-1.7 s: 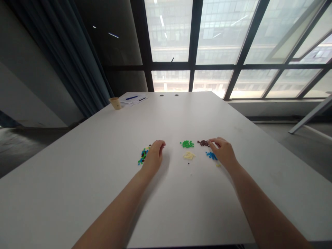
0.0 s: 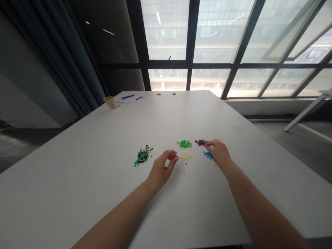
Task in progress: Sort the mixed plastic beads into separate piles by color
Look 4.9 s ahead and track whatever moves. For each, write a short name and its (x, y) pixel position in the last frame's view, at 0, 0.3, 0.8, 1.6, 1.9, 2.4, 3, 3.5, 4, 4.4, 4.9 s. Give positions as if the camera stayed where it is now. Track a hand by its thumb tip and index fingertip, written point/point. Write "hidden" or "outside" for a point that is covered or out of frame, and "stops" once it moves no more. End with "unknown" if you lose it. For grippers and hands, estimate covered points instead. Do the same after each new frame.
green bead: hidden hidden hidden (161, 152) (172, 153) (174, 155) (180, 162) (195, 144) (193, 143) hidden hidden
brown bead: (151, 149) (151, 149) (151, 149) (151, 149) (151, 149) (151, 149) (151, 149) (151, 149) (151, 149) (151, 149) (160, 149)
left hand: (177, 159)/(176, 154) (178, 159)/(177, 154) (147, 152)/(149, 152) (159, 152)/(161, 152) (170, 154)/(169, 151) (172, 156)/(170, 151) (179, 162)/(177, 155) (175, 161)/(176, 155) (171, 157)/(174, 151) (143, 147)/(148, 147) (154, 149)/(157, 150)
right hand: (207, 145)/(206, 145) (206, 145)/(204, 145) (209, 141)/(211, 148) (205, 144)/(209, 150) (201, 146)/(205, 153) (196, 149)/(199, 154) (183, 164)/(180, 164) (196, 145)/(194, 144) (196, 144)/(194, 144) (205, 146)/(205, 147) (202, 148)/(200, 148)

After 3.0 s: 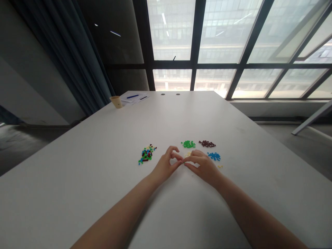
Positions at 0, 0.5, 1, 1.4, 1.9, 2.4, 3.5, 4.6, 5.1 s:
green bead: (183, 162) (198, 145) (196, 143) hidden hidden hidden hidden hidden hidden
brown bead: (155, 148) (155, 148) (155, 148) (155, 148) (163, 149) (173, 149) (180, 154) (220, 144) (217, 145)
left hand: (183, 162)/(180, 154) (178, 160)/(179, 154) (174, 157)/(177, 151) (147, 146)/(151, 146) (157, 148)/(160, 149) (170, 153)/(175, 150) (179, 155)/(181, 153) (179, 158)/(179, 154) (178, 158)/(179, 154)
right hand: (186, 164)/(183, 163) (199, 145)/(197, 145) (199, 144)/(197, 144) (209, 146)/(208, 147) (205, 148)/(204, 148) (202, 150)/(199, 151) (194, 156)/(190, 156) (221, 145)/(220, 144) (218, 146)/(218, 145)

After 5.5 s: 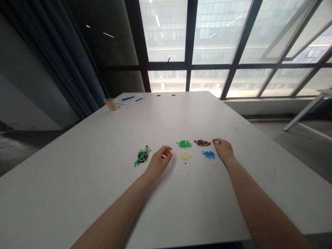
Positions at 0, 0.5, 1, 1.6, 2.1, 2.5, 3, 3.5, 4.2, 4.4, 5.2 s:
blue bead: hidden hidden hidden (166, 147) (177, 155) (179, 157) (209, 146) (207, 150) hidden hidden hidden
left hand: (170, 153)/(171, 150) (146, 149)/(149, 148) (150, 150)/(152, 151) (164, 148)/(165, 146) (173, 156)/(169, 155) (176, 157)/(172, 156) (174, 156)/(173, 152) (174, 156)/(173, 152) (148, 155)/(147, 155) (149, 156)/(147, 156) (164, 150)/(165, 149)
right hand: (214, 142)/(212, 141) (213, 140)/(211, 137) (209, 142)/(208, 139) (203, 144)/(200, 142) (184, 160)/(180, 155) (183, 158)/(180, 158) (211, 146)/(210, 147) (210, 150)/(208, 150) (210, 145)/(218, 151) (209, 145)/(217, 151) (201, 148)/(211, 153)

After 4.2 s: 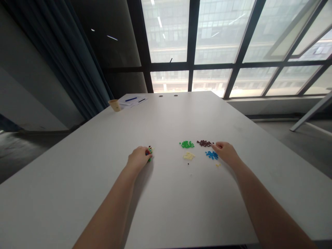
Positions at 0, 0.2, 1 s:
left hand: (151, 155)/(150, 155) (152, 156)/(150, 156) (167, 150)/(168, 149)
right hand: (212, 145)/(221, 151) (212, 145)/(221, 151) (204, 148)/(214, 154)

